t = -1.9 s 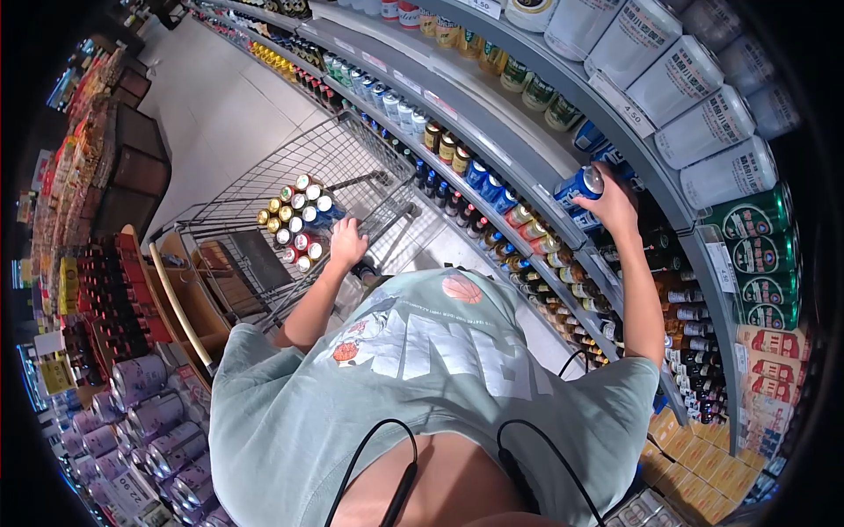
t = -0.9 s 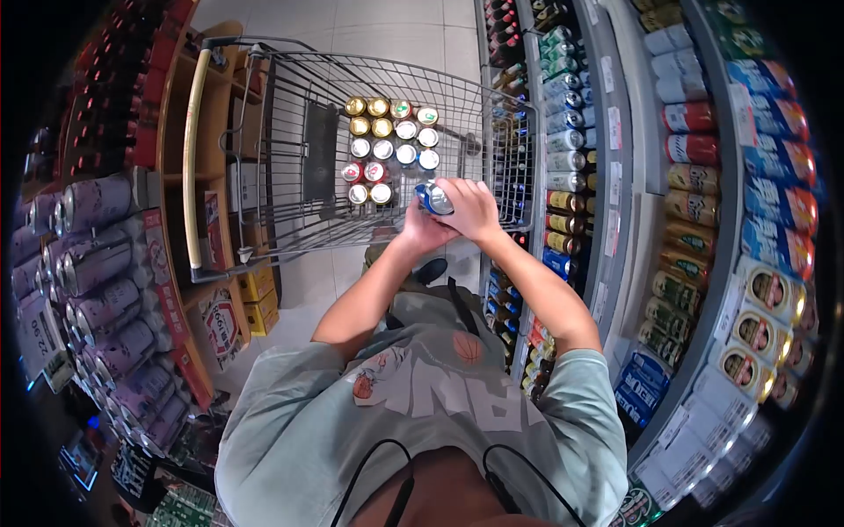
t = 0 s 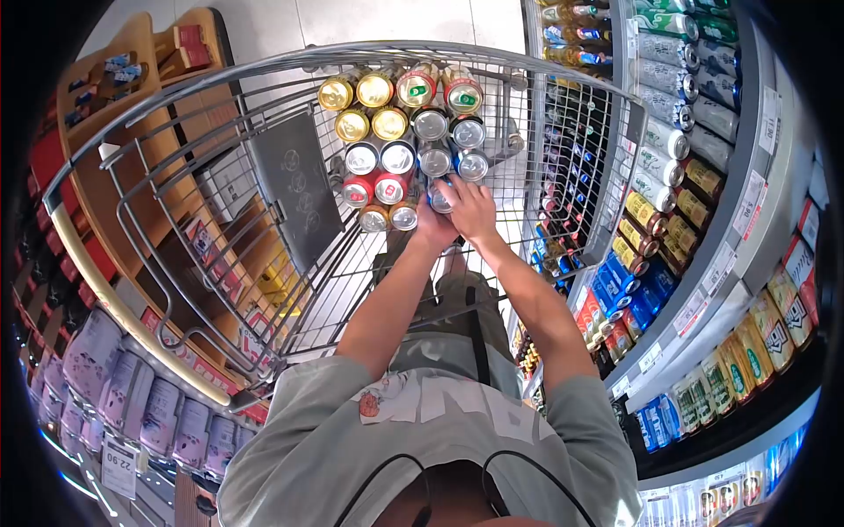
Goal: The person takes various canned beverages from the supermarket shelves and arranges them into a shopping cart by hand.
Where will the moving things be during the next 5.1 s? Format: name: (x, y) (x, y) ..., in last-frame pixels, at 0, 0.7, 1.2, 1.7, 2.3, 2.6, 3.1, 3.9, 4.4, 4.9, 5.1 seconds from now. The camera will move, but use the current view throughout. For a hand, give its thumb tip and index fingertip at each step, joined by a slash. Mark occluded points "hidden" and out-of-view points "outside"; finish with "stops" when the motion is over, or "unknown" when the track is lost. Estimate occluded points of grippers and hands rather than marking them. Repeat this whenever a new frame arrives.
white wheat beer can: (642, 505) (642, 505) (642, 505) (642, 505) (642, 505) (642, 505) (643, 505) (645, 502) (642, 507) outside outside
white wheat beer can: (654, 505) (654, 505) (654, 505) (654, 505) (654, 505) (654, 505) (650, 507) (648, 509) (641, 517) outside outside
left hand: (426, 189)/(454, 178) (419, 185)/(453, 172) (426, 190)/(453, 185) (467, 258)/(472, 252) (594, 458)/(600, 453) outside outside/(647, 524) outside/(648, 523) outside/(641, 526) outside outside
right hand: (453, 201)/(439, 181) (465, 219)/(458, 199) (476, 212)/(496, 190) (528, 294)/(532, 282) (547, 367)/(551, 357) (551, 377)/(554, 369) (542, 366)/(545, 359) (543, 370)/(546, 363) (538, 370)/(541, 362) (535, 369)/(538, 361) (542, 376)/(545, 368)

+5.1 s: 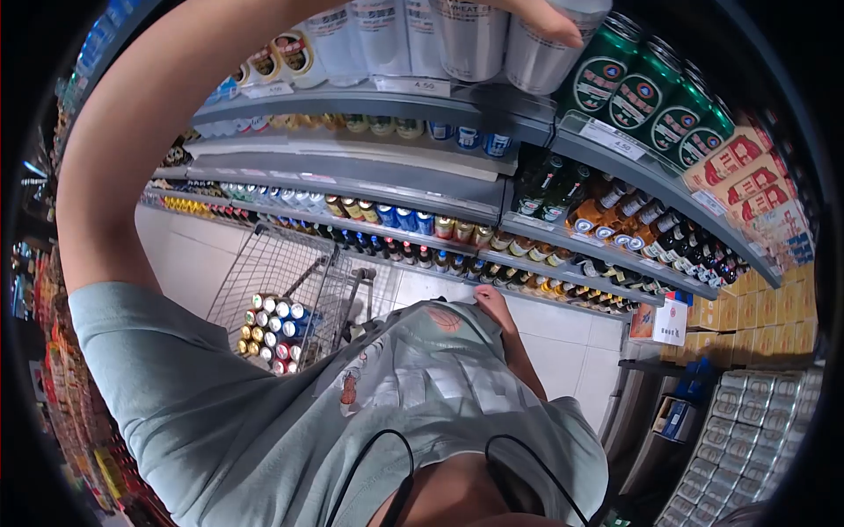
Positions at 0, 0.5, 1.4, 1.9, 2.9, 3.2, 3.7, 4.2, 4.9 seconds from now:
white wheat beer can: (551, 42) (309, 191) (302, 308) (317, 320) (314, 326) stops
white wheat beer can: (472, 37) hidden hidden hidden (302, 342) stops
left hand: (563, 30)/outside (286, 233)/(260, 192) (292, 323)/(275, 304) (301, 326)/(292, 315) (284, 350)/(272, 345) (279, 365)/(273, 376) (291, 363)/(283, 367) (285, 364)/(279, 363) (282, 369)/(284, 370)
right hand: (475, 295)/(474, 290) (381, 280)/(377, 282) (288, 297)/(289, 304) (306, 310)/(311, 316) (299, 325)/(307, 303) (294, 331)/(305, 303) (298, 331)/(296, 304) (297, 327)/(296, 306) (300, 322)/(301, 304)

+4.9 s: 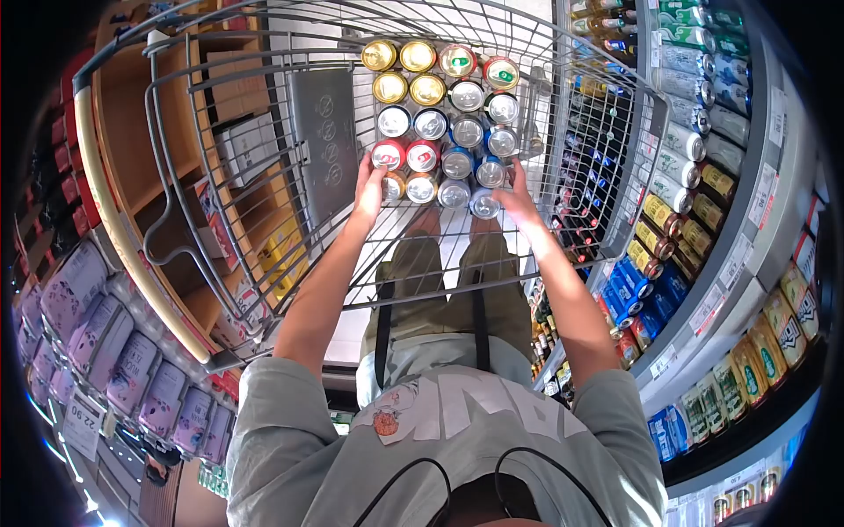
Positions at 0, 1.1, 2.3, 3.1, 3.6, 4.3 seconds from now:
white wheat beer can: hidden (671, 521) (671, 517) (672, 515) (671, 516) outside
white wheat beer can: hidden (691, 510) (693, 510) (694, 506) (694, 508) outside
left hand: (382, 165)/(374, 150) (517, 313)/(520, 307) (262, 316)/(225, 305) (240, 254)/(222, 249) (241, 250)/(220, 243) (236, 253)/(216, 231)
right hand: (492, 193)/(514, 160) (602, 460)/(597, 458) outside outside outside outside

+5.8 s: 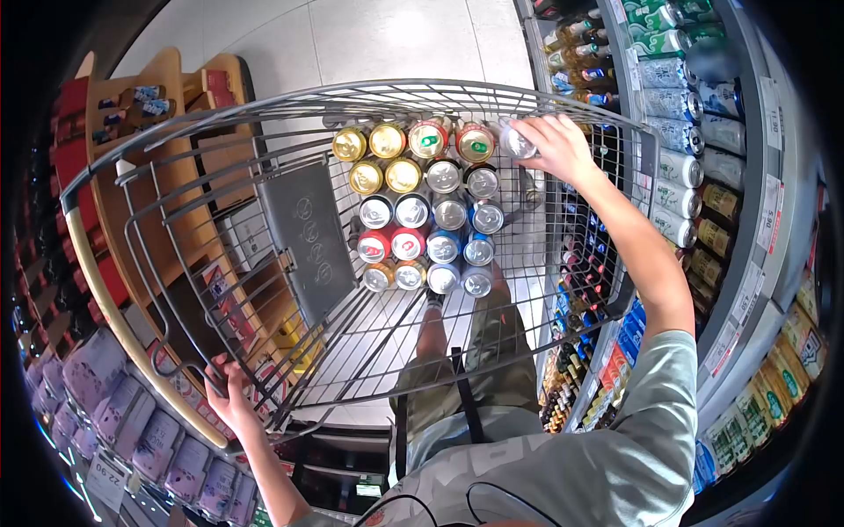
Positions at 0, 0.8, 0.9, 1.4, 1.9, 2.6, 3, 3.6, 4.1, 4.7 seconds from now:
white wheat beer can: hidden hidden hidden hidden (557, 132) (547, 157) stops
white wheat beer can: (518, 141) (513, 148) (514, 148) (510, 154) stops
left hand: (230, 365)/(223, 355) (227, 369)/(222, 356) (227, 368)/(223, 355) (226, 367)/(222, 355) (226, 366)/(222, 355) (232, 348)/(228, 332) (230, 371)/(221, 348) (229, 378)/(224, 357) (231, 373)/(219, 346) (229, 378)/(219, 357)
right hand: (524, 162)/(515, 121) (527, 168)/(507, 124) (526, 168)/(506, 125) (526, 172)/(507, 127) (526, 179)/(511, 134) (608, 479)/(600, 470) unknown

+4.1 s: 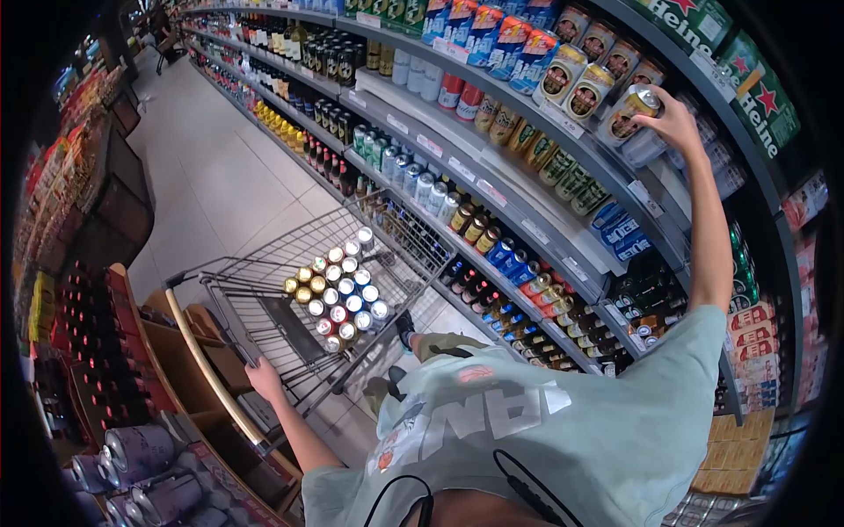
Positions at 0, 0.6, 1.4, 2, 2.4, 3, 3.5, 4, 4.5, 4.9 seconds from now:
white wheat beer can: (646, 144) (416, 217) hidden hidden (380, 262) (382, 256) (377, 247) stops
gold and white beer can: (628, 117) (404, 204) (367, 260) stops
right hand: (637, 117)/(648, 87) (418, 211)/(405, 178) (372, 264)/(358, 249) (372, 262)/(357, 248) (378, 263)/(365, 245) (379, 259)/(373, 244) (374, 252)/(369, 235) (379, 254)/(374, 234) (434, 263)/(431, 251) (546, 175)/(548, 163)

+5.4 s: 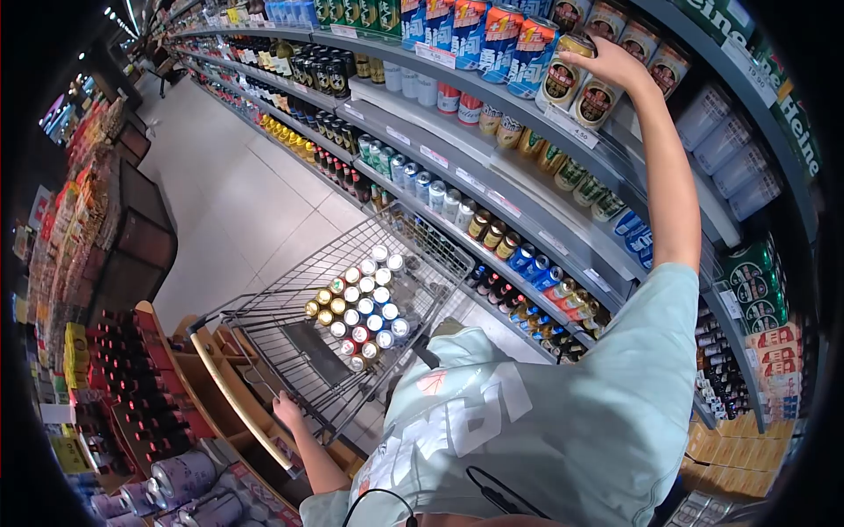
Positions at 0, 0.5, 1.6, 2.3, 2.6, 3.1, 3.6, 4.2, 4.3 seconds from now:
gold and white beer can: (563, 75) (564, 74) (406, 277) (396, 287) stops
gold and white beer can: (596, 101) (598, 101) hidden hidden hidden hidden (417, 288) (412, 278) (410, 278)
right hand: (565, 53)/(582, 33) (567, 61)/(590, 52) (411, 284)/(395, 265) (399, 292)/(390, 276) (398, 291)/(389, 275) (407, 286)/(391, 270) (411, 288)/(403, 271) (407, 280)/(400, 263) (406, 279)/(400, 261)

